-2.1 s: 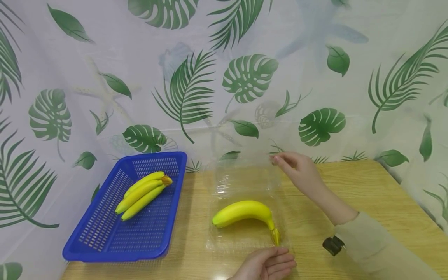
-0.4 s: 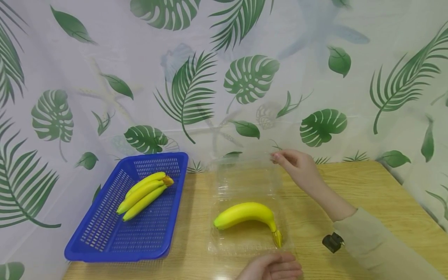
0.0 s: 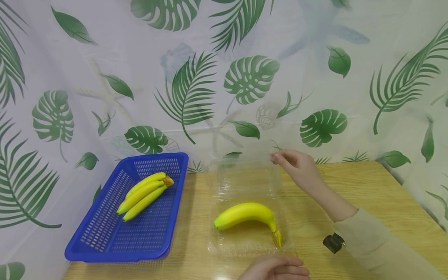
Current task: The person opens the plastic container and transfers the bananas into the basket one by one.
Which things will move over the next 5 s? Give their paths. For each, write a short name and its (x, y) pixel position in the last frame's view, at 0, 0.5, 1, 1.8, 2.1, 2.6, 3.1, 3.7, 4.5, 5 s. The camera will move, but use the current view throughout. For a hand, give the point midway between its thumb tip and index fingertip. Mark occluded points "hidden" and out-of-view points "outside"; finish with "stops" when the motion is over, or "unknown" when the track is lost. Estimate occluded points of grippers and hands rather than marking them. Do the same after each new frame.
left hand: (298, 250) (297, 241) (284, 220) (250, 189) (243, 188) (237, 190) (242, 197) (246, 204) stops

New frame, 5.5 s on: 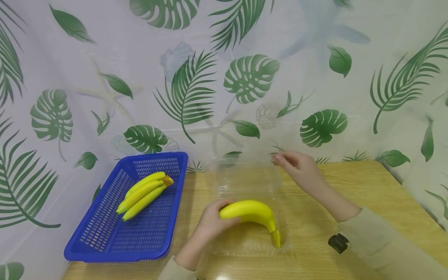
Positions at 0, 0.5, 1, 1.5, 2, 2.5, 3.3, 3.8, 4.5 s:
large yellow banana bunch: (247, 211) (246, 209) (246, 208) (244, 207) (243, 205) (237, 198) (211, 186) (193, 186) (166, 191)
left hand: (244, 205) (244, 204) (243, 202) (241, 200) (240, 198) (235, 192) (211, 181) (197, 182) (171, 185)

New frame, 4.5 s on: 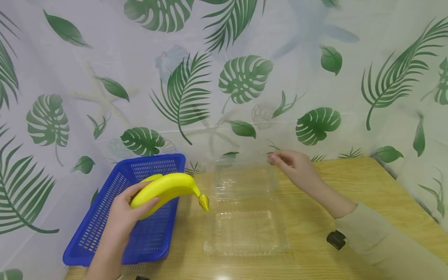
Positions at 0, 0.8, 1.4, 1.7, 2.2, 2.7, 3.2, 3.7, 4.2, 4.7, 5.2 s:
large yellow banana bunch: (163, 191) (139, 190) (132, 190) (129, 193) (134, 204) (135, 210) (135, 211) (134, 217) stops
left hand: (168, 186) (147, 188) (136, 191) (132, 193) (137, 200) (140, 205) (140, 207) (142, 207) (140, 201) (147, 195) (161, 190)

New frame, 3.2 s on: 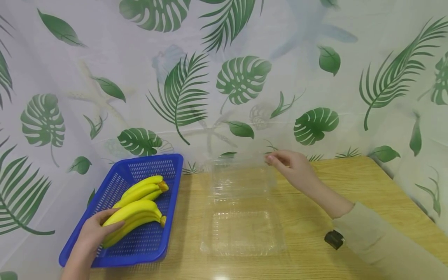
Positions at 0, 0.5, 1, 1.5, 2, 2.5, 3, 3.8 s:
left hand: (138, 208) (139, 207) (137, 202) (144, 196) (159, 191) (170, 191) (178, 191) unknown
right hand: (270, 156) (271, 156) (270, 156) (270, 157) (270, 159) (270, 162) (271, 169) unknown

